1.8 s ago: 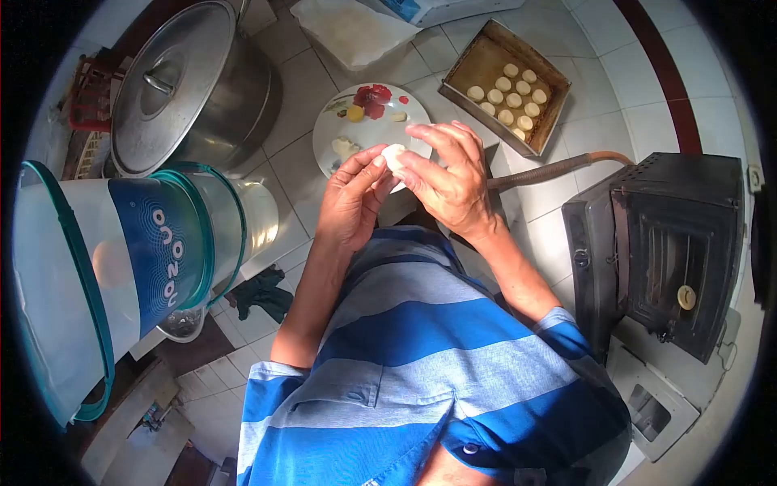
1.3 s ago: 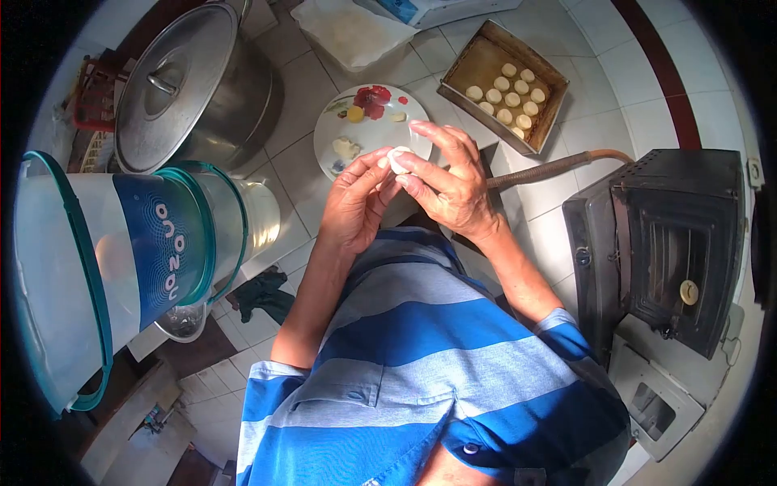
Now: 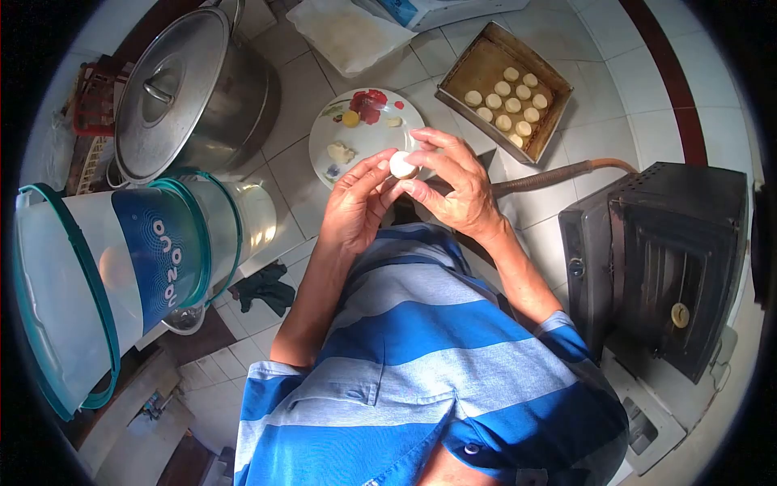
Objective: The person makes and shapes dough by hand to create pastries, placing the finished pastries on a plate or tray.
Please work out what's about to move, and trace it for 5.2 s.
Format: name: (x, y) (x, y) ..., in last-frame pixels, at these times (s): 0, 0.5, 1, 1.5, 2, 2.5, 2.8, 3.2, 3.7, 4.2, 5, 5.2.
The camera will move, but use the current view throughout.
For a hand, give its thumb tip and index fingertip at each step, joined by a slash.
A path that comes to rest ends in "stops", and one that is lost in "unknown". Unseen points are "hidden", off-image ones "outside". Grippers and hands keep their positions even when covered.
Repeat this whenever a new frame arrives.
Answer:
round white pastry: (402, 164) (452, 161) (443, 157) (436, 160) (443, 167) (441, 175) (507, 115) (489, 84) (481, 83) stops
small flat dough piece: (393, 122) (393, 122) (393, 122) (393, 122) (393, 122) (393, 122) (393, 122) (393, 122) (393, 122) (382, 133) (378, 141) (377, 143)
irregular lump of dough: (340, 153) (340, 153) (340, 153) (340, 153) (340, 153) (340, 153) (340, 153) (340, 153) (340, 153) (338, 153) (352, 159) (359, 169)
left hand: (382, 164)/(395, 152) (431, 159)/(438, 148) (424, 160)/(428, 148) (419, 164)/(424, 150) (428, 170)/(429, 153) (433, 170)/(431, 158) (410, 165)/(415, 162) (377, 165)/(380, 160) (341, 167)/(346, 161) (333, 166)/(320, 152) (361, 162)/(356, 149) (370, 170)/(368, 153)
right hand: (410, 185)/(407, 153) (452, 175)/(450, 147) (460, 169)/(459, 146) (453, 180)/(449, 166) (448, 182)/(449, 147) (445, 194)/(448, 159) (500, 122)/(506, 100) (484, 86)/(485, 76) (430, 107)/(422, 94) (387, 139)/(377, 133) (369, 162)/(364, 153) (375, 166)/(372, 165)

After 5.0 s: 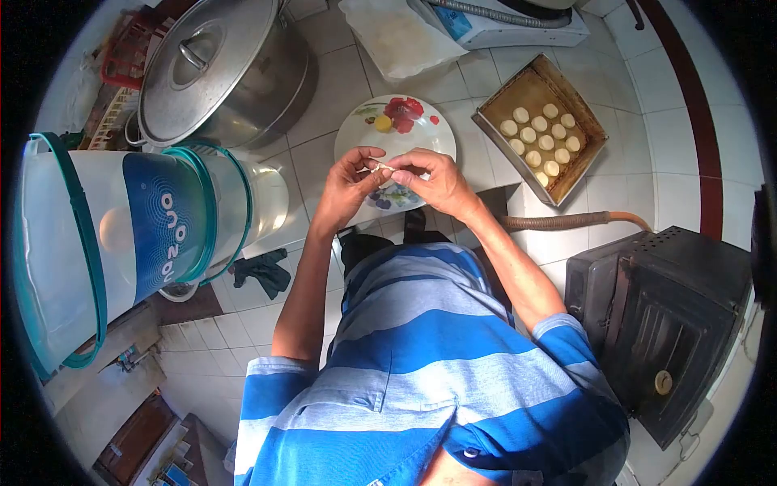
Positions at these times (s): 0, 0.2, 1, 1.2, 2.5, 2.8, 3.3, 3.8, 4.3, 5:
irregular lump of dough: (378, 166) (382, 177) (376, 189) (364, 182) (356, 158) stops
left hand: (386, 172)/(384, 157) (393, 182)/(395, 164) (393, 192)/(394, 189) (379, 183)/(380, 178) (416, 185)/(408, 155) (414, 186)/(406, 156) (405, 176)/(394, 143) (414, 185)/(407, 153) stops
right hand: (394, 174)/(391, 163) (400, 179)/(396, 177) (415, 172)/(412, 166) (416, 157)/(414, 150) (431, 176)/(414, 159) (430, 171)/(414, 153) (424, 175)/(411, 156) (425, 169)/(413, 148) (417, 185)/(413, 166) (421, 178)/(417, 153)

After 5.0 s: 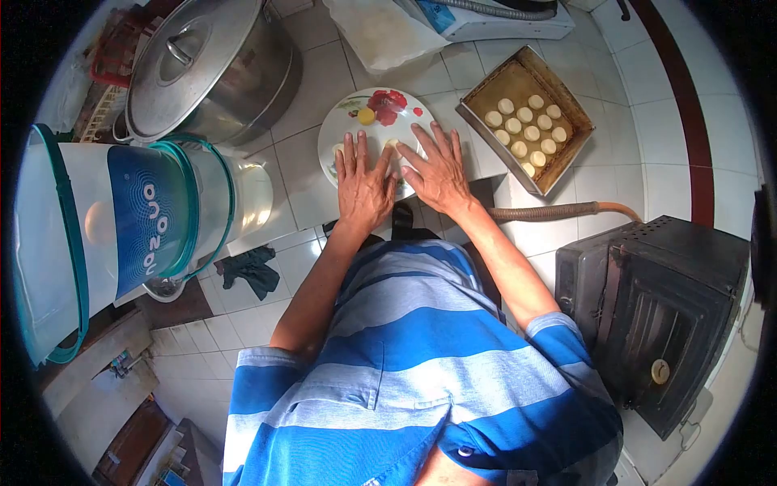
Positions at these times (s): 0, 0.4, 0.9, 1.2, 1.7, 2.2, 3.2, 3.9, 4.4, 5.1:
left hand: (394, 175)/(389, 146) (390, 171)/(389, 141) (385, 162)/(381, 129) (389, 170)/(386, 136) (387, 172)/(381, 140) (394, 179)/(388, 152) (399, 179)/(391, 149) (397, 179)/(386, 147) (401, 177)/(392, 145) (412, 183)/(403, 153)

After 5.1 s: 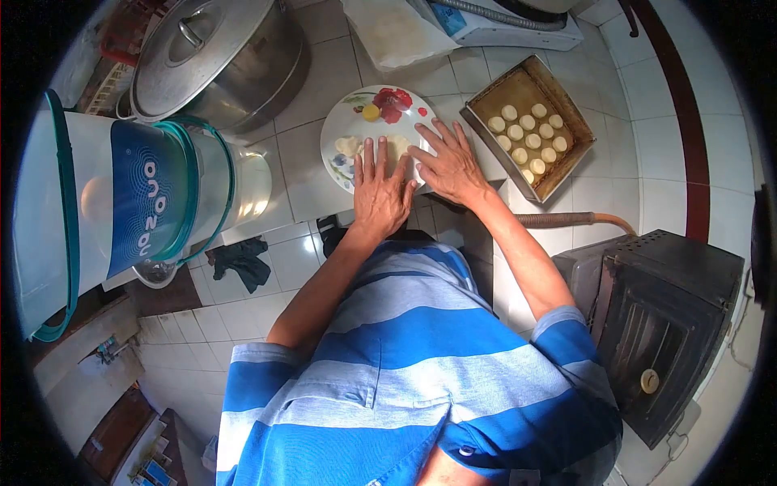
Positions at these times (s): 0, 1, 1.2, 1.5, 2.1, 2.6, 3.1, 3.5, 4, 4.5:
yellow filling ball: (370, 112) (370, 112) (370, 112) (371, 111) (396, 147) stops
left hand: (413, 182)/(406, 152) (396, 177)/(386, 149) (386, 173)/(370, 143) (378, 172)/(363, 142) (381, 173)/(372, 141) (381, 155)/(375, 140) (383, 150)/(378, 138) (387, 147)/(385, 137) (386, 149)/(385, 139) (380, 155)/(382, 141)
right hand: (422, 165)/(414, 148) (409, 163)/(405, 141) (390, 140)/(387, 119) (373, 119)/(368, 99) (399, 157)/(393, 140) (399, 138)/(395, 127) (388, 134)/(386, 129) (391, 136)/(391, 130) (401, 143)/(394, 134) (408, 156)/(393, 139)

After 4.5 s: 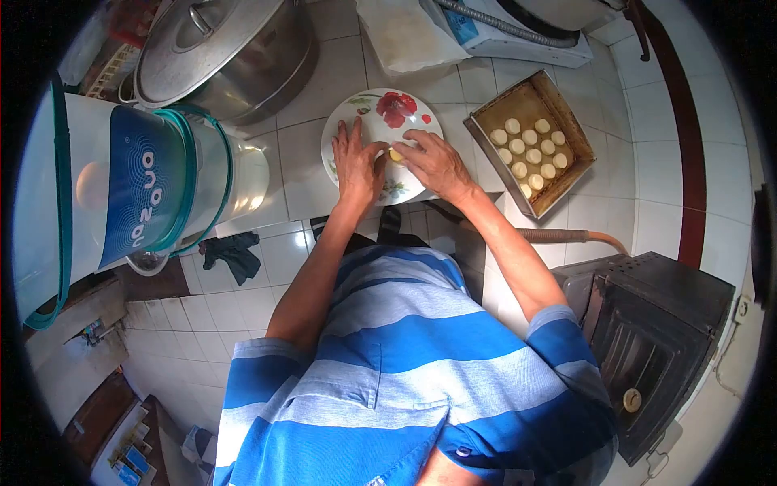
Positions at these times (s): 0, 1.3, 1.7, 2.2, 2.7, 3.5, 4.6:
left hand: (380, 159)/(383, 145) (387, 167)/(380, 146) (400, 165)/(384, 137) (400, 161)/(386, 135) (398, 161)/(386, 136) (387, 161)/(388, 156) (398, 165)/(384, 133)
right hand: (408, 162)/(395, 145) (408, 164)/(398, 152) (410, 143)/(402, 135) (419, 169)/(405, 150) (416, 168)/(403, 147) (405, 155)/(407, 132) (413, 169)/(399, 148)

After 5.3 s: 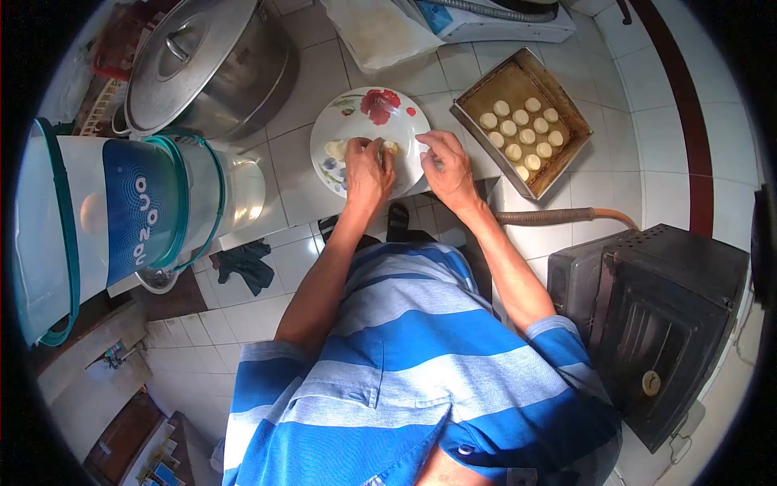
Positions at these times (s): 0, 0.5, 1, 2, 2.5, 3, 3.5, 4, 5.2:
small flat dough piece: (390, 148) (398, 152) (381, 150) (390, 164) (390, 155) (392, 155) (394, 157) (397, 162) (397, 163)
yellow filling ball: (390, 148) (384, 147) (377, 144) (390, 166) (391, 155) hidden hidden hidden hidden
left hand: (387, 153)/(378, 139) (399, 160)/(393, 144) (373, 136)/(382, 134) (379, 158)/(391, 151) (373, 149)/(381, 144) (382, 150)/(388, 144) (382, 153)/(387, 145) (386, 157)/(393, 150) (382, 163)/(389, 151)
right hand: (426, 157)/(420, 139) (433, 157)/(426, 140) (413, 167)/(404, 148) (392, 164)/(391, 141) (394, 173)/(394, 146) (397, 161)/(399, 150) (399, 155)/(403, 148) (403, 168)/(404, 155) (396, 169)/(400, 137)

